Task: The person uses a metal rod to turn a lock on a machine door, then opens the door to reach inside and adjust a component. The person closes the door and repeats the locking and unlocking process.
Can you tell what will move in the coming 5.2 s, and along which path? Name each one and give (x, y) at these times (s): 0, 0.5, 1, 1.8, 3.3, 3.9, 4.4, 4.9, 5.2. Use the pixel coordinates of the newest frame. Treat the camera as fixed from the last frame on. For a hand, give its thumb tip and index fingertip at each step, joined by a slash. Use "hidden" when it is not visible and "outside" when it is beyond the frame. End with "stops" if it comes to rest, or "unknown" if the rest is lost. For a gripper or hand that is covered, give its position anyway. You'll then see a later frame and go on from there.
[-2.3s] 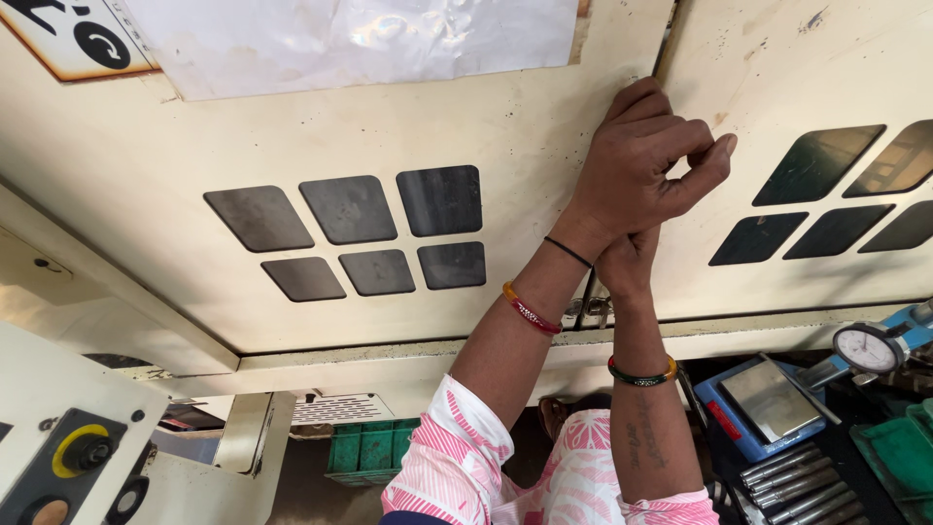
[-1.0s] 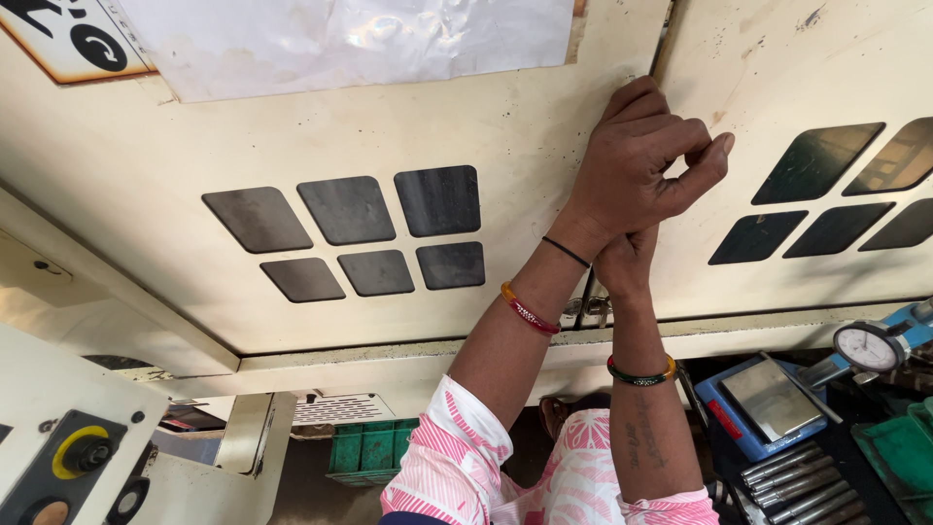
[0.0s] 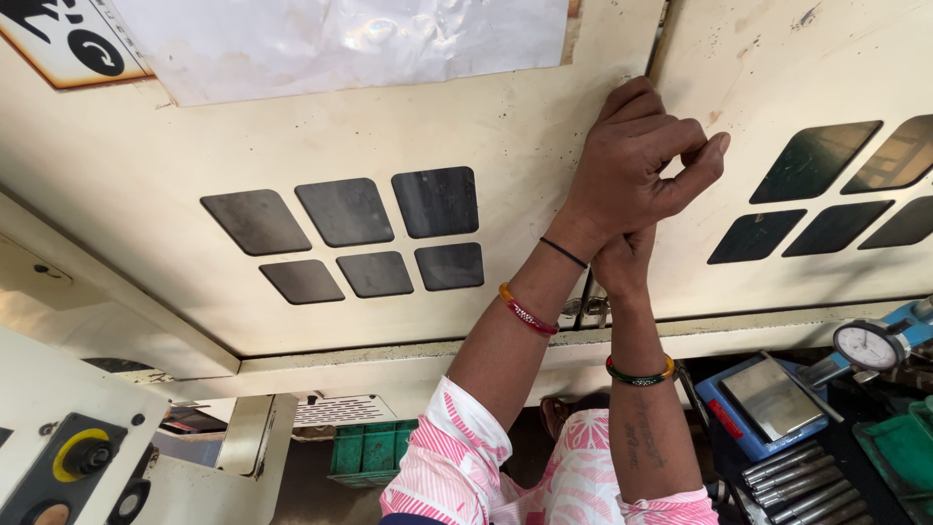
cream sliding machine door with six windows: (362, 163) (362, 163) (362, 163) (362, 163) (362, 163) (362, 163) (377, 164) (371, 187) (332, 219)
steel rod: hidden hidden hidden hidden hidden hidden (667, 372) (612, 417) (592, 424)
left hand: (722, 141)/(693, 171) (723, 143)/(692, 171) (727, 143)/(697, 167) (726, 145)/(696, 169) (725, 141)/(696, 167) (716, 148)/(694, 157) (694, 206)/(662, 175) (683, 233)/(653, 196) (602, 248)/(574, 216)
right hand: (599, 208)/(594, 199) (598, 207)/(594, 199) (599, 206)/(596, 199) (598, 207)/(592, 208) (600, 206)/(597, 197) (603, 209)/(604, 191) (684, 337)/(667, 331) (638, 404)/(620, 401) (605, 423)/(617, 406)

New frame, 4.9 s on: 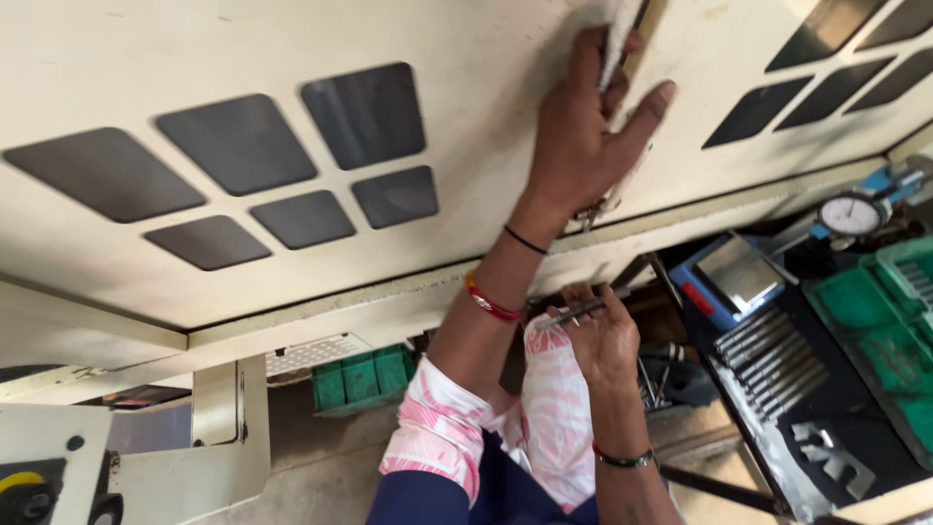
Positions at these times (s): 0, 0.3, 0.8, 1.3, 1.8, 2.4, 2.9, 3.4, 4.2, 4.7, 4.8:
cream sliding machine door with six windows: (241, 73) (198, 131) (150, 186) outside outside (24, 126) (13, 129) (11, 132) outside stops
steel rod: (586, 306) (567, 316) (515, 330) (422, 225) (359, 130) (323, 93) (325, 66) (319, 63) (286, 60) (279, 51) (279, 59)
machined steel rod: hidden hidden hidden (252, 46) (252, 46) (277, 39) (304, 72) (274, 88) (254, 98) (252, 109) (261, 124)
left hand: (670, 88)/(631, 40) (571, 123)/(533, 82) (366, 169)/(363, 171) (244, 184)/(240, 198) (251, 198)/(249, 214) (252, 201)/(255, 219) (239, 200)/(237, 211) (241, 202)/(238, 214) (248, 202)/(243, 214) (244, 201)/(239, 211) (240, 198)/(236, 208)
right hand: (611, 289)/(593, 289) (579, 314)/(590, 295) (520, 323)/(537, 297) (425, 220)/(448, 186) (346, 75)/(398, 86) (315, 41)/(353, 50) (349, 51)/(371, 31) (316, 59)/(353, 50) (283, 86)/(314, 58) (281, 86)/(308, 52) (287, 93)/(309, 58)

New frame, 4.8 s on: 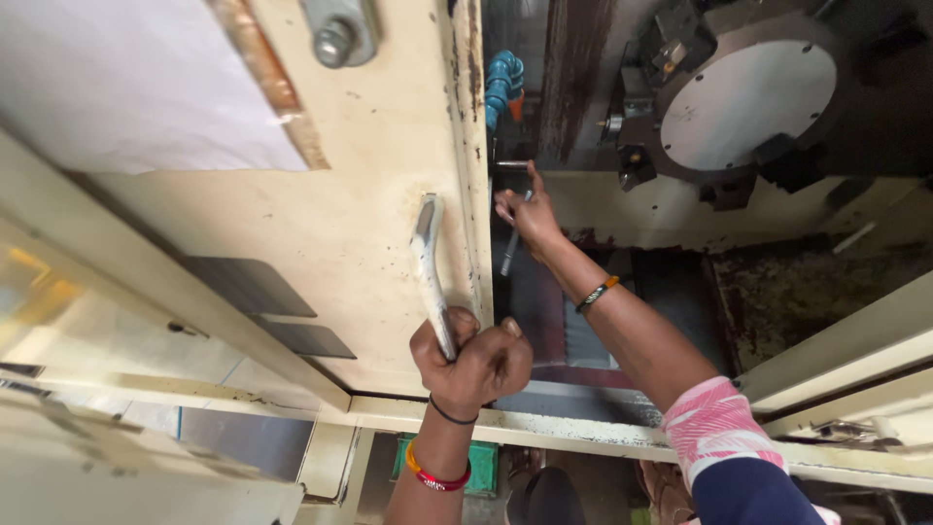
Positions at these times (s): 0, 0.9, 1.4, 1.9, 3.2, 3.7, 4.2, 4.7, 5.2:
cream sliding machine door with six windows: (321, 211) (292, 275) (316, 265) (430, 284) (712, 245) (747, 257) stops
machined steel rod: (515, 238) outside outside outside outside outside outside outside outside
left hand: (502, 316)/(505, 330) (459, 348)/(442, 355) (521, 333)/(498, 334) (699, 371)/(683, 363) outside outside outside outside outside
right hand: (509, 193)/(533, 166) outside/(368, 495) outside outside outside outside outside outside outside

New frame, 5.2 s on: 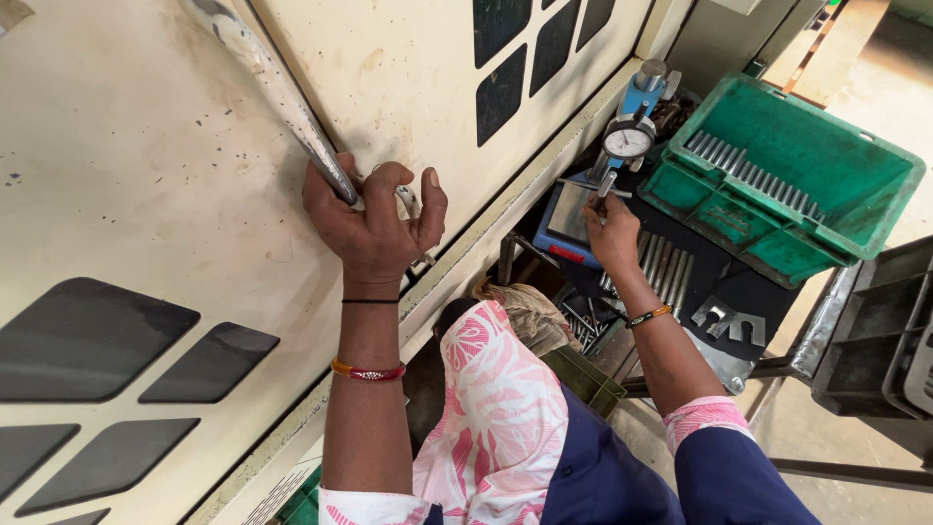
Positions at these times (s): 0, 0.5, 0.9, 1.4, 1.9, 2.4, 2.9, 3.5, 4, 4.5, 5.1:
machined steel rod: (605, 188) (604, 185) (605, 184) (604, 185) (760, 132) (766, 161) (749, 170) hidden hidden hidden hidden
left hand: (423, 169)/(394, 174) (423, 170)/(394, 179) (420, 172)/(392, 180) (419, 174)/(391, 181) (407, 176)/(374, 189) (407, 168)/(367, 182) (409, 169)/(371, 191) (399, 167)/(363, 190) (384, 163)/(361, 181) (371, 168)/(360, 180) (377, 175)/(362, 185)
right hand: (588, 210)/(594, 199) (589, 206)/(595, 196) (589, 204)/(596, 194) (583, 205)/(596, 188) (729, 136)/(742, 131) (735, 172)/(755, 181) (760, 141)/(759, 141) (758, 122)/(760, 132) (646, 233)/(669, 189) (611, 304)/(635, 227) (695, 266)/(732, 226)

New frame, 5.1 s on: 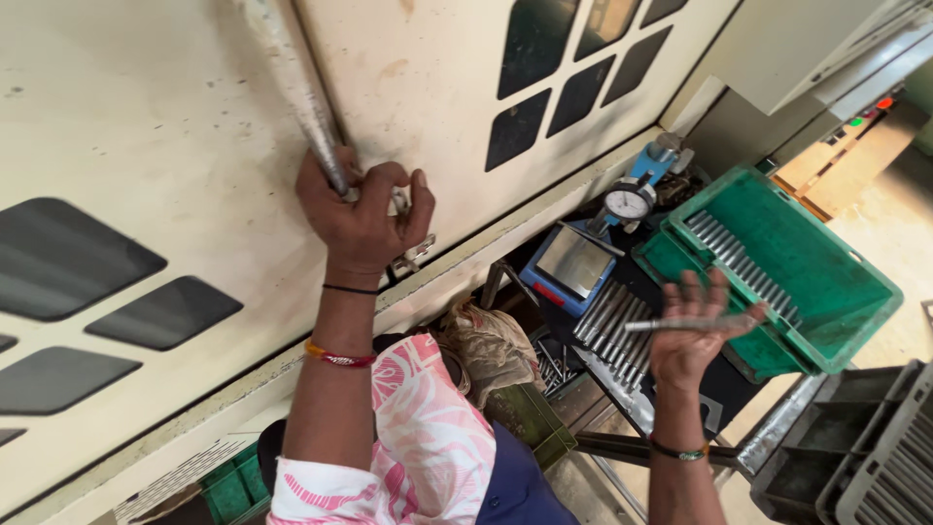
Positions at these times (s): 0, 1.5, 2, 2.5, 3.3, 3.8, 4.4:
dull steel rod: (688, 324) (336, 190) (334, 191) (336, 192) (334, 197) stops
left hand: (413, 171)/(397, 176) (234, 16)/(222, 63) (209, 20)/(212, 64) (234, 19)/(231, 63) (239, 23)/(229, 64) (237, 20)/(226, 66) (229, 22)/(216, 68)
right hand: (679, 334)/(720, 306) (291, 170)/(288, 164) (291, 170)/(282, 150) (294, 174)/(285, 156) (292, 174)/(285, 166) stops

